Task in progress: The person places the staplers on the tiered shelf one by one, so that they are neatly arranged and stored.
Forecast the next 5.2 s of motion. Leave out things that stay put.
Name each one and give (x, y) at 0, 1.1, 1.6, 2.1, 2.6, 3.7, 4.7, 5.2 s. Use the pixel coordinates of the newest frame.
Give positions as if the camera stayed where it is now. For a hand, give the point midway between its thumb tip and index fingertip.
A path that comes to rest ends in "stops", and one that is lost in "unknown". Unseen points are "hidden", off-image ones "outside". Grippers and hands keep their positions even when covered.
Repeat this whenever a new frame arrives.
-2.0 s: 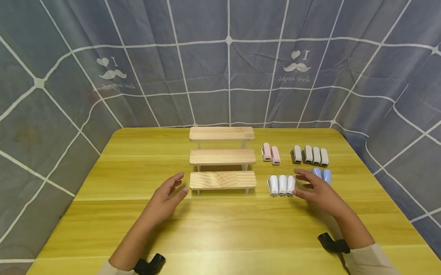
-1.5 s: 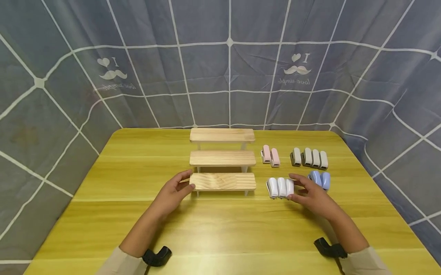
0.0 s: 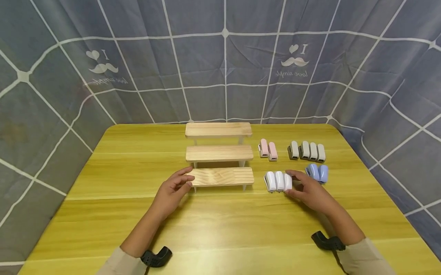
white mini stapler: (288, 182) (288, 182) (290, 181) (290, 180) (290, 178) (272, 160) (247, 150) (234, 142)
right hand: (285, 182) (285, 182) (287, 181) (287, 179) (287, 177) (270, 159) (244, 150) (231, 142)

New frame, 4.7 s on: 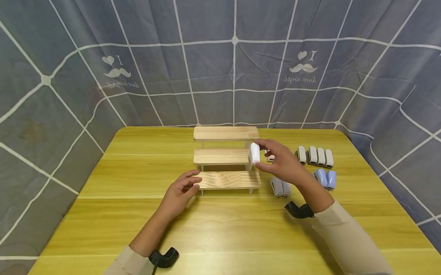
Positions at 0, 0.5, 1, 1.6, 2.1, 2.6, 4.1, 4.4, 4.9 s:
white mini stapler: (255, 154) (242, 146) (231, 138) (216, 133) (211, 131) (204, 130) stops
right hand: (252, 153) (239, 145) (227, 138) (212, 132) (206, 130) (200, 128) stops

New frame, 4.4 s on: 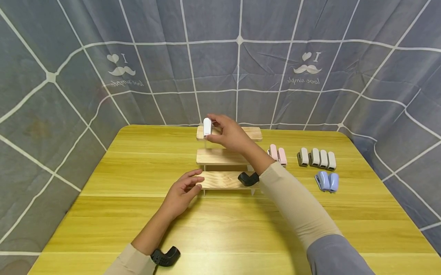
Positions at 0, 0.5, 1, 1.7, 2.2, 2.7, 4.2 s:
right hand: (204, 126) (206, 126) (222, 125) (278, 167) (287, 180) (285, 183) (285, 186)

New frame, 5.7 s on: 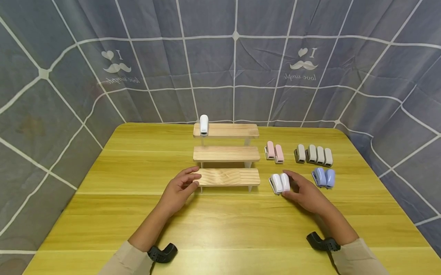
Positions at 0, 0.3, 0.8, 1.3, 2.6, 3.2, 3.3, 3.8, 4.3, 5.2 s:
white mini stapler: (285, 183) (285, 182) (286, 181) (288, 176) (273, 157) (260, 148) (257, 146) (246, 137) (234, 129) (216, 124)
right hand: (281, 182) (282, 182) (283, 180) (285, 175) (269, 155) (257, 146) (254, 144) (242, 136) (229, 129) (212, 123)

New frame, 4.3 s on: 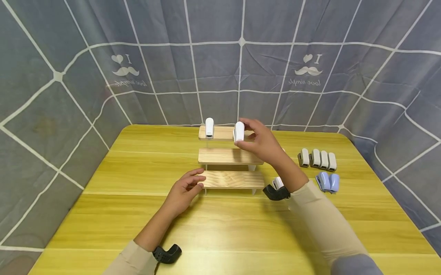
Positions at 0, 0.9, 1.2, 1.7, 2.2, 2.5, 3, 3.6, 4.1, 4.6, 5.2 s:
white mini stapler: (239, 132) (222, 127) stops
right hand: (234, 132) (217, 126) (217, 126) (217, 127) (217, 127) (218, 126) (218, 127) (221, 125) (228, 122) (254, 142) (279, 173)

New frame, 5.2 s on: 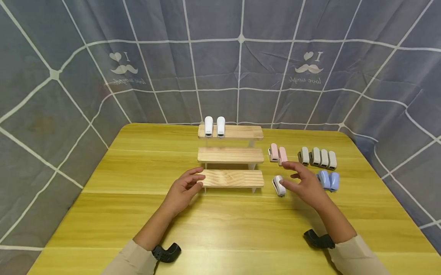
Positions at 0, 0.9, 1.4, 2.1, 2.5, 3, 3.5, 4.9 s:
white mini stapler: (279, 185) (279, 185) (280, 185) (279, 184) (279, 183) (277, 176) (278, 172) (259, 147)
right hand: (278, 172) (277, 183) (276, 184) (276, 184) (276, 182) (275, 175) (274, 171) (257, 146)

